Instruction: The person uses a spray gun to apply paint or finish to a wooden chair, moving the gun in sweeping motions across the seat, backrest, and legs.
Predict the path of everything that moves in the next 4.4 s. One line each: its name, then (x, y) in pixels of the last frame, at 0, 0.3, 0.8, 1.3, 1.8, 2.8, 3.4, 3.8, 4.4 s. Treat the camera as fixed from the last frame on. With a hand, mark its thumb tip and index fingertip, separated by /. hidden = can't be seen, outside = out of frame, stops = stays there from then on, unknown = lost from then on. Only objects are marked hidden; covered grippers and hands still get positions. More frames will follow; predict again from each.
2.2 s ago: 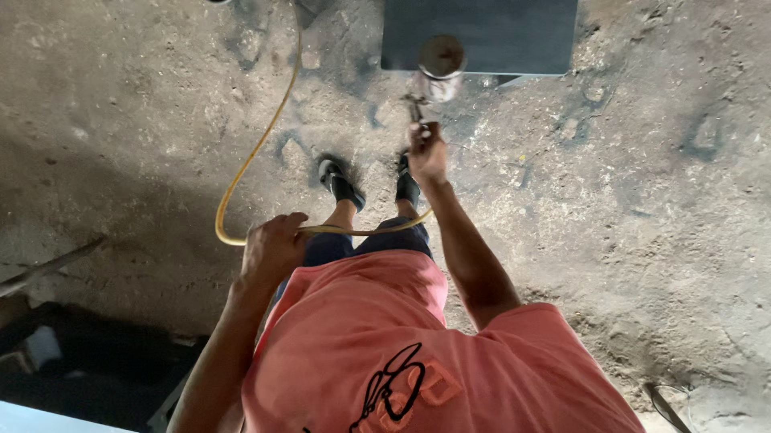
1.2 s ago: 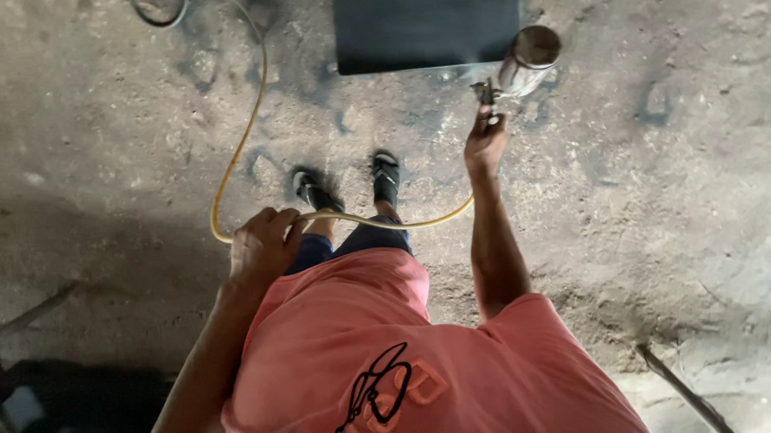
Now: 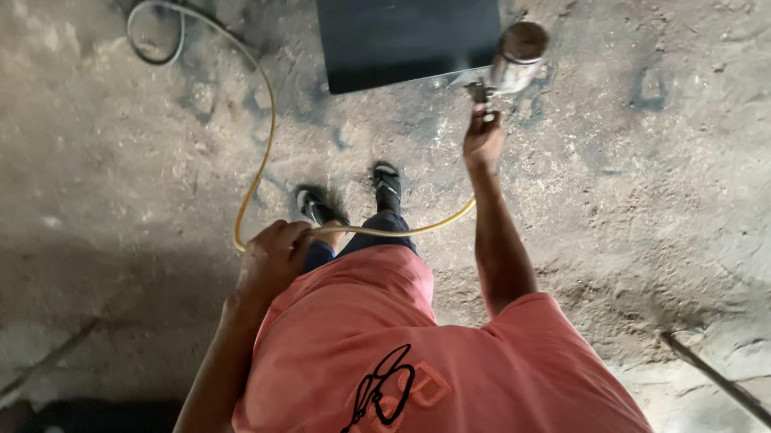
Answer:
metal spray gun with paint cup: (506, 75) (576, 79) (496, 99) (449, 116) (560, 114) (418, 115) (554, 105) (528, 104) (411, 116)
yellow air hose: (245, 207) (278, 194) (324, 174) (312, 169) (343, 163) (308, 157) (338, 147) (336, 142) (313, 155)
left hand: (308, 236)/(307, 226) (341, 228)/(343, 214) (308, 212)/(302, 200) (300, 208)/(299, 199) (353, 202)/(354, 194) (296, 193)/(295, 184) (354, 185)/(354, 177) (338, 171)/(335, 165) (295, 181)/(296, 169)
right hand: (479, 106)/(486, 111) (540, 94)/(540, 107) (469, 126)/(474, 131) (429, 155)/(435, 154) (541, 133)/(538, 136) (400, 150)/(404, 150) (533, 125)/(533, 123) (506, 125)/(510, 122) (402, 152)/(405, 148)

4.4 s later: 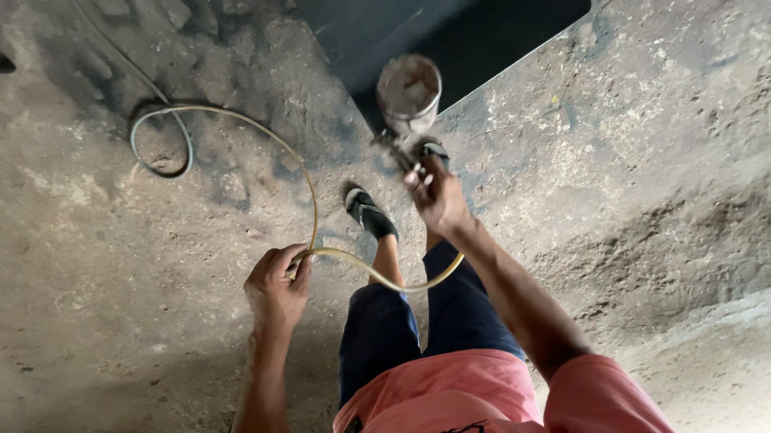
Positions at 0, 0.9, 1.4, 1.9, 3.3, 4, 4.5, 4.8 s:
metal spray gun with paint cup: (407, 123) (569, 34) (480, 112) (514, 79) (412, 133) (543, 72) (612, 62) (537, 55)
yellow air hose: (316, 221) (344, 204) (357, 209) (366, 203) (346, 214) (355, 197) (365, 192) (364, 195)
left hand: (308, 259)/(302, 247) (359, 235)/(353, 226) (336, 236)/(332, 223) (353, 228)/(351, 215) (327, 242)/(323, 228) (354, 227)/(352, 216) (363, 221)/(358, 210) (357, 228)/(354, 216)
right hand: (415, 170)/(418, 162) (541, 77)/(549, 73) (469, 160)/(476, 164) (504, 137)/(501, 131) (421, 185)/(423, 182) (523, 129)/(529, 114) (610, 63)/(604, 54) (522, 101)/(519, 106)

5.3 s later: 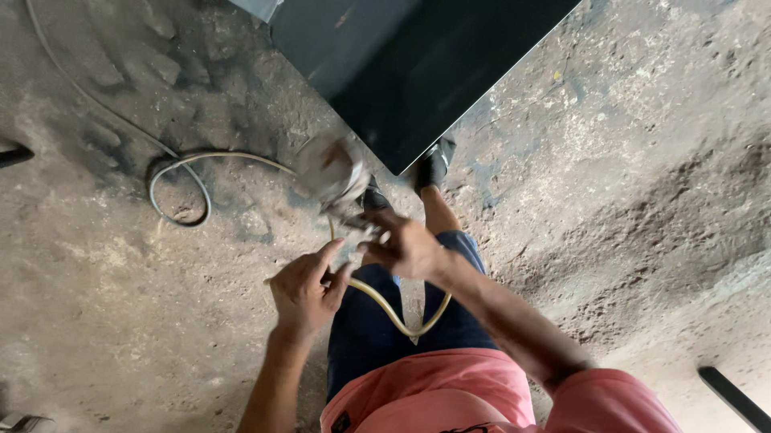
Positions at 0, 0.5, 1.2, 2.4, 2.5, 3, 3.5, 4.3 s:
metal spray gun with paint cup: (337, 192) (316, 212) (310, 212) (460, 36) (492, 12) outside (440, 100) (566, 36)
yellow air hose: (331, 229) (270, 278) (255, 277) (313, 222) (313, 216) (323, 195) (327, 270) (348, 361)
left hand: (347, 260)/(338, 238) (347, 257)/(354, 236) (341, 256)/(346, 234) (313, 253)/(309, 241) (319, 252)/(313, 238) (343, 228)/(336, 219) (334, 297)/(328, 289) (331, 428)/(318, 419)
right hand: (376, 236)/(359, 216) (359, 257)/(353, 230) (349, 257)/(348, 225) (454, 95)/(458, 105) (481, 67)/(485, 77) outside (458, 178)/(455, 160) (532, 126)/(525, 143)

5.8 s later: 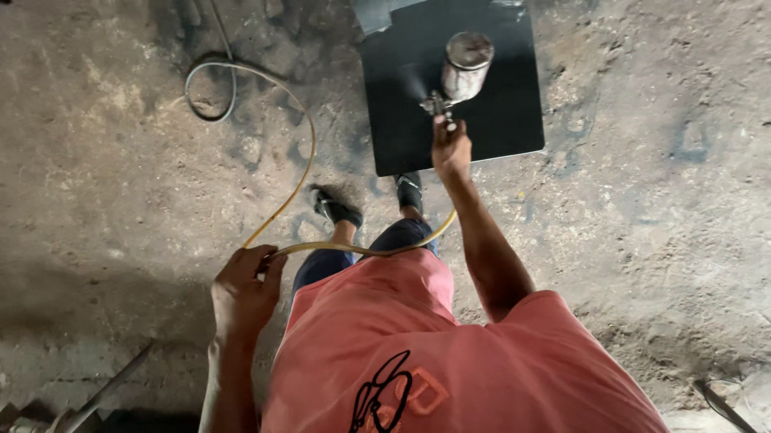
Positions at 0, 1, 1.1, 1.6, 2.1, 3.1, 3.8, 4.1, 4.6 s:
metal spray gun with paint cup: (458, 87) (467, 93) (436, 98) (430, 91) (568, 82) (413, 85) (585, 61) (503, 63) (402, 79)
yellow air hose: (284, 207) (274, 241) (265, 244) (266, 244) (289, 244) (266, 245) (295, 234) (280, 243) (273, 240)
left hand: (280, 255)/(274, 248) (285, 285)/(278, 277) (269, 290)/(262, 282) (276, 285)/(270, 278) (332, 274)/(327, 267) (273, 289)/(267, 282) (337, 267)/(333, 257) (304, 275)/(299, 268) (277, 281)/(269, 274)
right hand: (439, 117)/(446, 130) (444, 122)/(452, 131) (419, 129)/(428, 138) (415, 123)/(428, 132) (539, 111)/(539, 114) (398, 120)/(410, 129) (545, 81)/(551, 89) (474, 89)/(481, 101) (386, 113)/(400, 118)

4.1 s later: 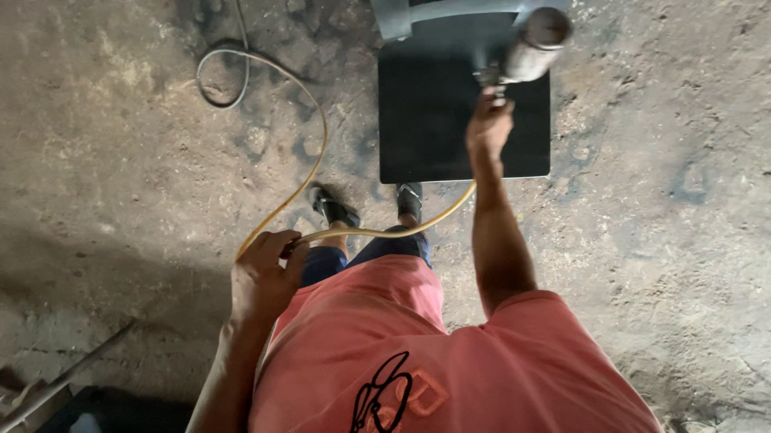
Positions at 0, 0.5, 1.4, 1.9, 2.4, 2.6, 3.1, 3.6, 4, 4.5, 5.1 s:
metal spray gun with paint cup: (520, 65) (420, 67) (568, 71) (458, 54) (533, 40) (544, 49) (450, 107) (563, 183) (308, 220) (273, 236) (298, 238)
yellow air hose: (282, 207) (275, 203) (311, 205) (294, 207) (297, 204) (296, 205) (277, 225) (256, 224) (216, 260) (214, 274) (244, 273)
left hand: (302, 243)/(298, 235) (274, 245)/(266, 237) (330, 241)/(326, 231) (302, 247)/(296, 239) (314, 242)/(310, 232) (312, 243)/(309, 235) (311, 259)/(312, 252) (324, 244)/(319, 241) (325, 297)/(322, 283) (316, 304)/(306, 286) (348, 299)/(349, 288)
right hand: (489, 87)/(493, 101) (399, 99)/(412, 106) (533, 89)/(538, 96) (435, 88)/(443, 98) (495, 63)/(498, 79) (502, 69)/(503, 82) (434, 159)/(439, 154) (501, 240)/(509, 222) (351, 265)/(345, 241) (333, 275)/(319, 255) (356, 279)/(345, 258)

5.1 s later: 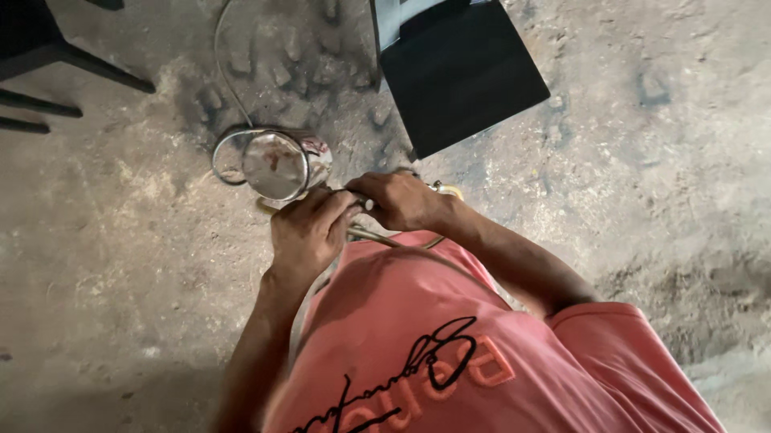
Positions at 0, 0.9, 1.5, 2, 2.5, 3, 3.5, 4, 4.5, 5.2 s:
metal spray gun with paint cup: (299, 173) (469, 38) (428, 75) (433, 71) (458, 89) (466, 90) (427, 106) (537, 58) (540, 43) (536, 44)
yellow air hose: (264, 206) (332, 206) (328, 210) (322, 218) (331, 214) (333, 214) (335, 215) (382, 185) (388, 178) (385, 176)
left hand: (357, 209)/(353, 193) (376, 217)/(370, 209) (380, 219)/(376, 207) (376, 225)/(371, 212) (385, 226)/(378, 213) (390, 226)/(381, 215) (390, 225)/(382, 217) (392, 210)/(389, 196) (397, 204)/(391, 192) (404, 205)/(393, 196)
right hand: (362, 207)/(345, 187) (466, 60)/(460, 82) (428, 108)/(434, 116) (428, 105)/(439, 112) (454, 122)/(461, 129) (459, 123)/(469, 130) (431, 137)/(444, 143) (516, 91)/(518, 98) (520, 73)/(520, 87) (521, 70)/(522, 80)

